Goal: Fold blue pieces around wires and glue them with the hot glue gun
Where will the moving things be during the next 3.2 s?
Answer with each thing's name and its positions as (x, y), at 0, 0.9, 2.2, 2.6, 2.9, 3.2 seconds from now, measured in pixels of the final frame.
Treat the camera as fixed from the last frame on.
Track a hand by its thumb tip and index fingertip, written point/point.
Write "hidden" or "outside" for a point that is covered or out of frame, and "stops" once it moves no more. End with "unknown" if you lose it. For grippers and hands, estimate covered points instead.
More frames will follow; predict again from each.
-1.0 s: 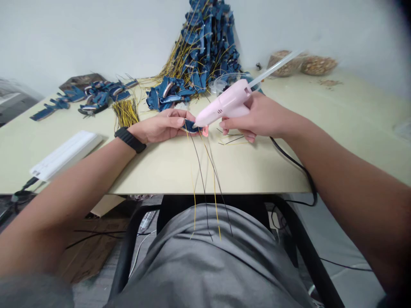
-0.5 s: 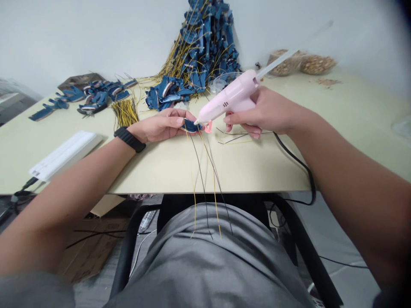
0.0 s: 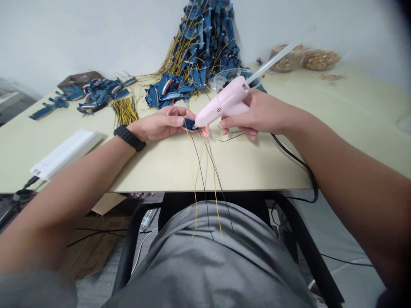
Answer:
pink hot glue gun: (230, 98) (232, 94) (233, 96) (237, 93) (232, 98) (231, 99)

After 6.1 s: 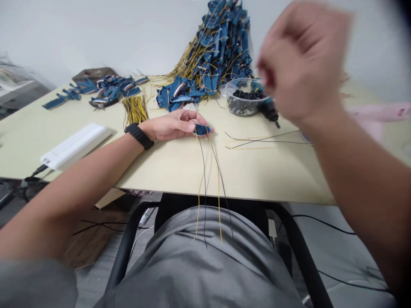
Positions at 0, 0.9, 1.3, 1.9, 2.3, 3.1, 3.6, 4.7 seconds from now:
blue piece with wires: (202, 130) (208, 128) (210, 128) (211, 130) (212, 130) (211, 131) (210, 131) (209, 127)
blue piece with wires: hidden (315, 137) (315, 137) (315, 137) (315, 137) (315, 137) hidden (314, 126)
left hand: (199, 129)/(205, 126) (209, 140)/(206, 123) (212, 146)/(206, 123) (214, 148)/(207, 124) (216, 149)/(208, 124) (216, 149)/(208, 126) (214, 151)/(206, 126) (212, 145)/(208, 123)
right hand: (248, 66)/(243, 74) (210, 134)/(214, 135) (211, 135)/(215, 136) (215, 137)/(218, 137) (215, 138)/(218, 137) (212, 139)/(216, 138) (232, 117)/(233, 119) (327, 133)/(325, 134)

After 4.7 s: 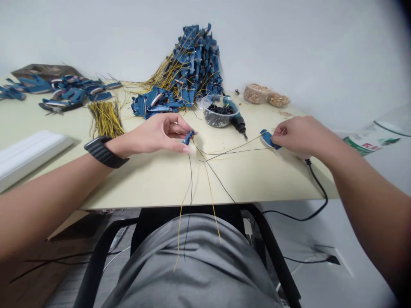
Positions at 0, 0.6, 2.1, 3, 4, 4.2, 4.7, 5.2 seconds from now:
blue piece with wires: (188, 138) (189, 138) (171, 115) (172, 122) (193, 76) (216, 82) (259, 127) (271, 143)
blue piece with wires: (270, 139) (253, 121) hidden hidden hidden hidden hidden hidden
left hand: (191, 155)/(186, 134) (193, 156)/(188, 133) (167, 111)/(173, 111) (168, 114)/(177, 115) (148, 73)/(174, 106) (153, 73)/(169, 103) (218, 130)/(209, 134) (275, 151)/(262, 130)
right hand: (279, 143)/(278, 145) (261, 122)/(260, 125) (178, 70)/(182, 74) (167, 119)/(169, 120) (196, 74)/(196, 75) (218, 78)/(221, 78) (261, 124)/(261, 127) (271, 139)/(273, 139)

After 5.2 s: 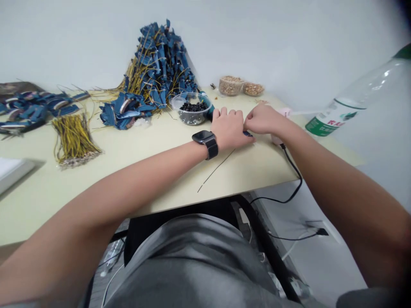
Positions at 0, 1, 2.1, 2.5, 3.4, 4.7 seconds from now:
left hand: (252, 140)/(238, 122) (246, 147)/(241, 130) (246, 150)/(238, 142) (245, 138)/(240, 143) (244, 148)/(239, 142) (254, 151)/(243, 146)
right hand: (248, 129)/(249, 129) (255, 141)/(249, 142) (251, 146)/(246, 146) (251, 145)/(246, 146) (251, 147)/(248, 147) (260, 145)/(252, 133)

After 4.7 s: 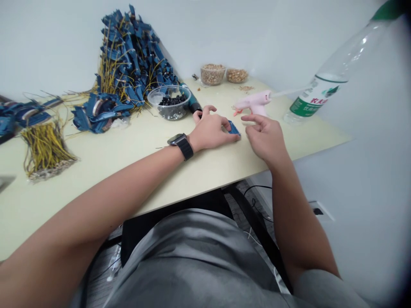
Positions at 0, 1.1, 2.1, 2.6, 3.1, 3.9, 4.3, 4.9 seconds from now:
left hand: (240, 140)/(229, 136) (87, 114)/(83, 119) (80, 151)/(78, 149) (84, 138)/(90, 140) (82, 132)/(87, 133) (73, 152)/(75, 153) (75, 153)/(73, 153) (79, 155)/(80, 156)
right hand: (246, 133)/(237, 121) (195, 65)/(184, 49) (170, 114)/(163, 111) (167, 116)/(163, 112) (167, 116)/(163, 114) (160, 116)/(162, 117) (154, 116)/(161, 118) (152, 115)/(161, 119)

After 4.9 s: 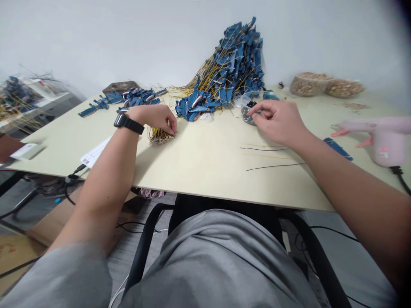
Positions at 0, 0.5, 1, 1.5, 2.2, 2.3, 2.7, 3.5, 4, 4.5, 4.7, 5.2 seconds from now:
yellow and black wire pair: hidden hidden hidden (192, 153) (199, 153) (199, 151) (200, 152) (202, 150) (194, 146) (187, 138) (182, 140) (216, 128)
left hand: (173, 133)/(170, 134) (178, 114)/(174, 112) unknown
right hand: (245, 116)/(251, 120) (249, 119)/(251, 121) (254, 121)/(250, 120) (232, 127)/(232, 132) (230, 130)/(235, 135) (231, 130)/(235, 135) (234, 131)/(235, 136) (230, 122)/(241, 130) (226, 123)/(234, 129) (224, 130)/(236, 129) (223, 129)/(235, 129) (226, 129)/(235, 130)

